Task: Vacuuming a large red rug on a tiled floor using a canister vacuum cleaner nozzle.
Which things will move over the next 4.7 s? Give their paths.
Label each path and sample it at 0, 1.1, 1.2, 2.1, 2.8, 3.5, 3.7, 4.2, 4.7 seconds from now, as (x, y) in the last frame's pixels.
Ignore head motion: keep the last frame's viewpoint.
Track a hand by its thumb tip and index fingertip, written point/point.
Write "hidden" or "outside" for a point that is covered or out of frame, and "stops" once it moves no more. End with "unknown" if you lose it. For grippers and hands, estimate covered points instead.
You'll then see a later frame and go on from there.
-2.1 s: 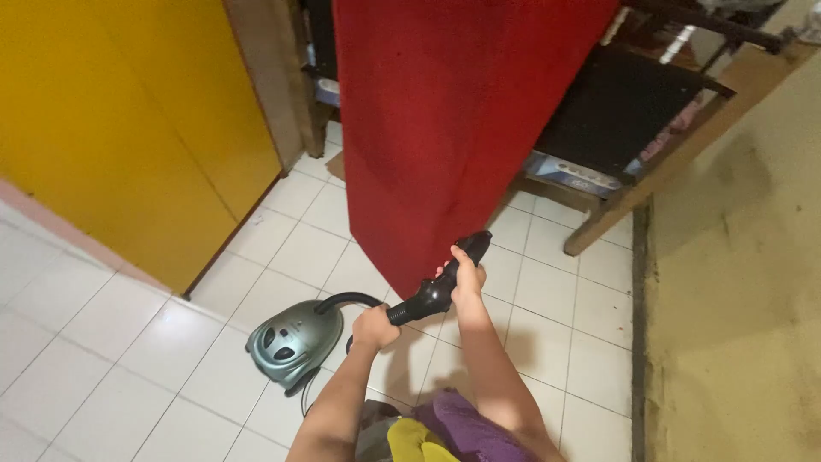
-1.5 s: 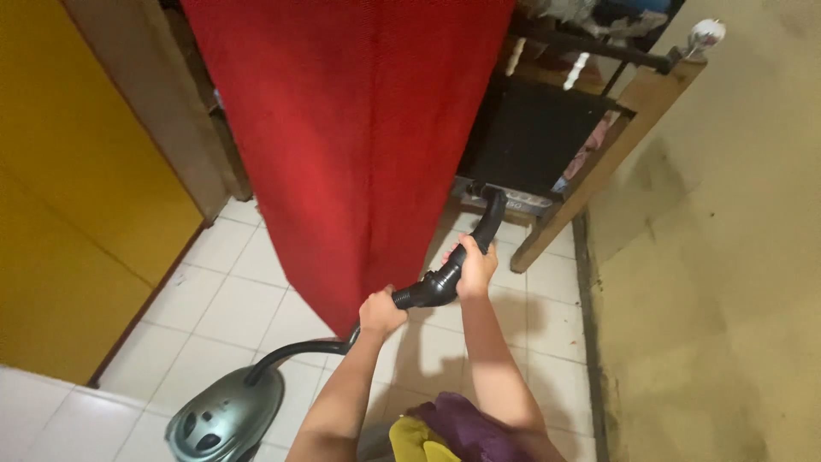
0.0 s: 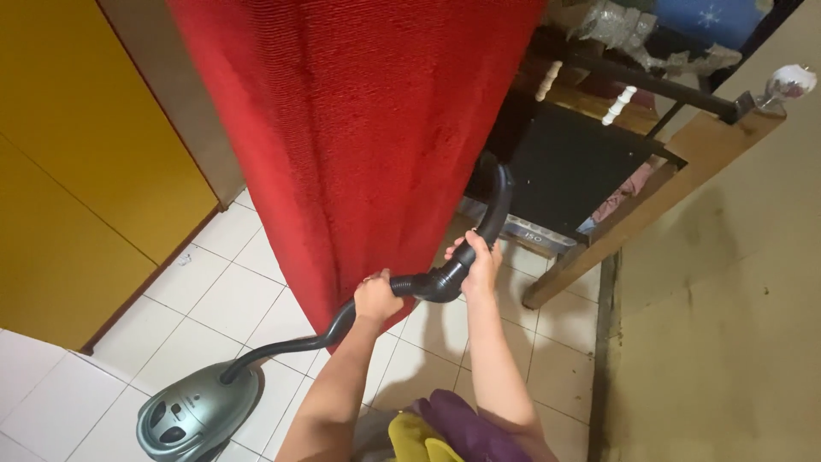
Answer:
black vacuum hose with nozzle: (440, 285) (442, 298) (449, 292) (449, 301) (447, 301) (447, 303) (448, 304) (442, 310) (452, 303)
left hand: (398, 295)/(389, 274) (393, 310)/(383, 294) (399, 300)/(387, 282) (403, 306)/(386, 292) (397, 310)/(385, 299) (402, 314)/(384, 299) (399, 302)/(380, 290) (387, 312)/(378, 301) (397, 310)/(385, 298)
right hand: (466, 231)/(472, 234) (471, 248)/(464, 253) (482, 241)/(475, 244) (483, 250)/(471, 257) (477, 250)/(470, 254) (478, 252)/(468, 257) (496, 257)/(481, 257) (485, 263)/(477, 264) (488, 253)/(487, 252)

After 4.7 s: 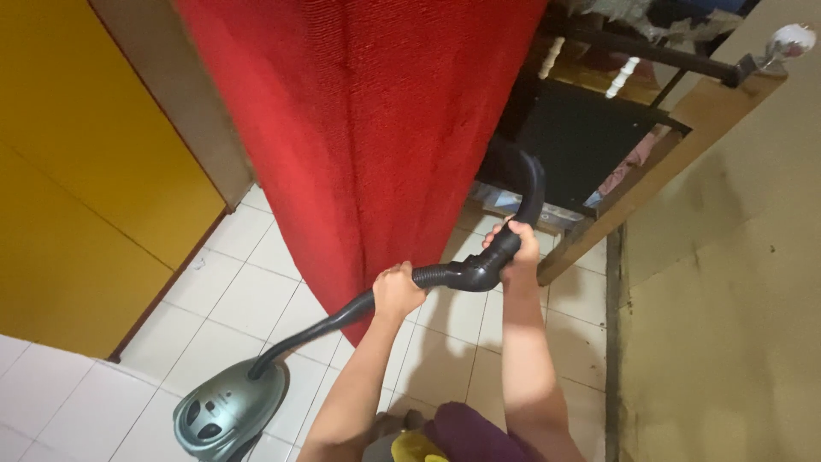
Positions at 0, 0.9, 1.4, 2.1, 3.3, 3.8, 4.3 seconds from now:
black vacuum hose with nozzle: (476, 273) (467, 273) (470, 278) (483, 268) (464, 281) (457, 281) (450, 285)
left hand: (423, 286)/(409, 276) (408, 282)/(400, 273) (408, 285)/(401, 277) (432, 285)/(418, 274) (416, 296)/(401, 291) (411, 303)/(397, 303) (404, 304)/(392, 305)
right hand: (509, 221)/(507, 222) (494, 230)/(489, 228) (501, 238)/(496, 236) (511, 210)/(510, 212) (483, 234)/(481, 237) (474, 239)/(471, 241) (465, 246)/(463, 250)

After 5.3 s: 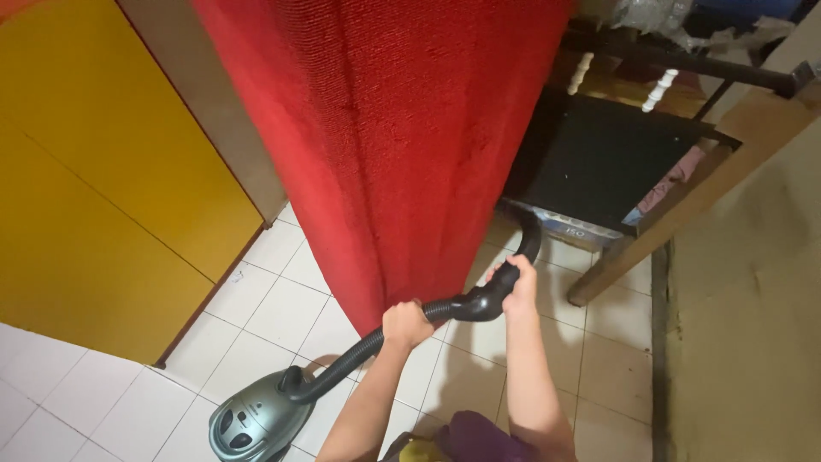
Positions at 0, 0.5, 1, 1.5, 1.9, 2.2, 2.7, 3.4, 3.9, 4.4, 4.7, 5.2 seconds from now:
black vacuum hose with nozzle: (481, 304) (484, 287) (490, 269) (480, 293) (471, 317) (458, 332) (437, 361) (409, 375) (407, 375) (427, 372) (443, 360) (466, 344)
left hand: (430, 324)/(420, 317) (427, 309)/(418, 300) (436, 286)/(426, 270) (435, 314)/(427, 300) (430, 339)/(423, 325) (419, 353)/(413, 336) (395, 379)/(394, 362) (363, 396)/(366, 387) (360, 402)/(366, 389) (378, 395)/(389, 375) (394, 377)/(404, 356) (418, 359)/(423, 343)
right hand: (505, 257)/(501, 261) (508, 239)/(503, 244) (523, 213)/(518, 218) (507, 238)/(512, 242) (493, 263)/(500, 266) (477, 277)/(485, 281) (454, 305)/(465, 308) (427, 323)/(426, 327) (423, 325)/(423, 330) (447, 316)/(455, 323) (464, 304)/(472, 310) (491, 287)/(498, 291)

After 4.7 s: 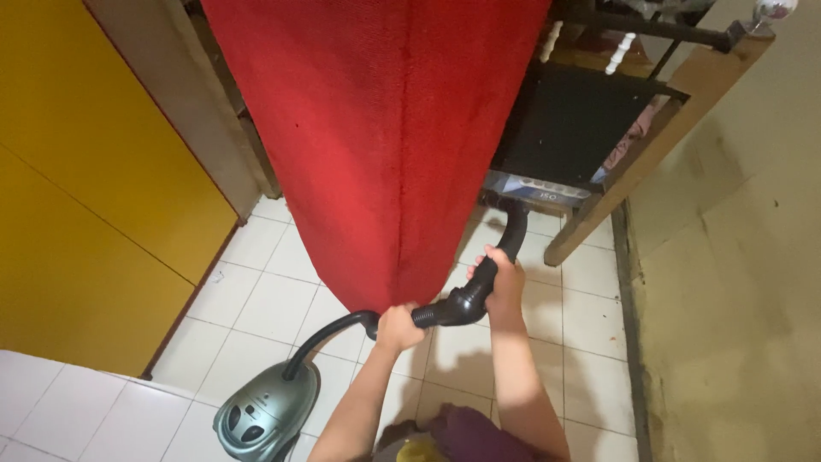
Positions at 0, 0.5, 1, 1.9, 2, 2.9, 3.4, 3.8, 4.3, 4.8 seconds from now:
black vacuum hose with nozzle: (463, 305) (482, 288) (487, 272) (480, 280) (477, 283) (448, 311) (434, 327) (432, 339) (434, 354) (443, 349)
left hand: (417, 331)/(421, 313) (436, 312)/(437, 298) (443, 299)/(442, 285) (437, 305)/(428, 294) (435, 308)/(426, 296) (405, 332)/(395, 321) (390, 354)/(385, 340) (387, 367)/(383, 356) (387, 386)/(385, 373) (397, 373)/(393, 359)
right hand: (481, 247)/(488, 253) (503, 230)/(508, 234) (507, 213)/(511, 219) (500, 224)/(503, 230) (497, 228)/(501, 234) (473, 257)/(469, 265) (454, 270)/(452, 277) (451, 280)/(452, 287) (448, 296)/(448, 302) (460, 288)/(462, 294)

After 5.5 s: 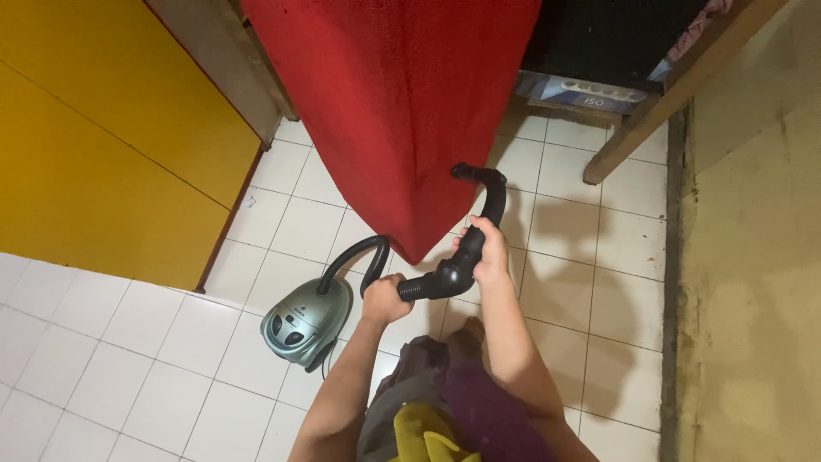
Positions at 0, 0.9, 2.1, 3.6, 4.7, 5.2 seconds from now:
black vacuum hose with nozzle: (452, 276) (438, 281) (496, 229) (508, 189) (464, 244) (442, 269)
left hand: (408, 301)/(406, 290) (398, 309)/(397, 297) (447, 248)/(448, 234) (461, 208)/(452, 202) (410, 260)/(406, 252) (387, 288)/(386, 278)
right hand: (469, 217)/(470, 225) (453, 223)/(456, 231) (526, 170)/(526, 179) (530, 146)/(525, 154) (484, 202)/(480, 210) (465, 228)/(461, 234)

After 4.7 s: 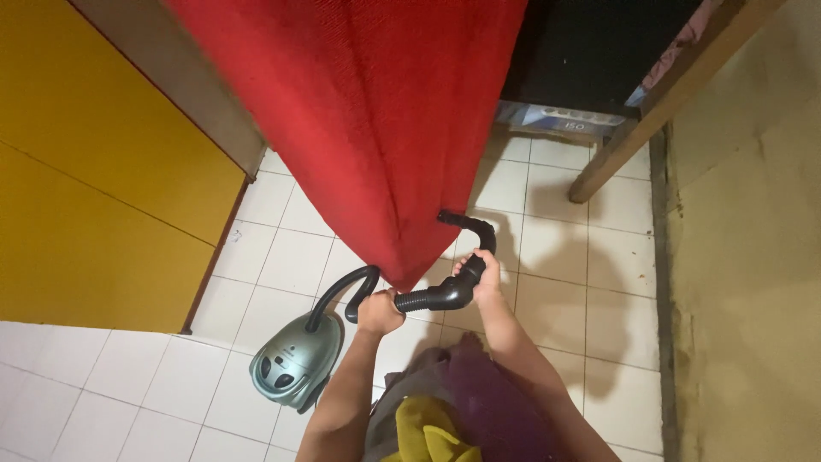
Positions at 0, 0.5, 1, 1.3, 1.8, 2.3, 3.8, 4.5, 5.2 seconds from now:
black vacuum hose with nozzle: (453, 293) (431, 319) (426, 330) (420, 339) (422, 346) (429, 343) (503, 224) (500, 218) (494, 228)
left hand: (398, 312)/(394, 302) (376, 342)/(374, 330) (369, 357)/(367, 346) (367, 366)/(362, 355) (369, 375)/(365, 364) (378, 375)/(375, 365) (455, 243)/(449, 238) (452, 237)/(446, 233) (446, 249)/(439, 245)
right hand: (472, 249)/(468, 255) (453, 275)/(449, 281) (443, 286)/(439, 294) (437, 293)/(433, 302) (436, 300)/(434, 309) (441, 296)/(438, 306) (521, 181)/(514, 192) (517, 177)/(512, 188) (510, 188)/(504, 199)

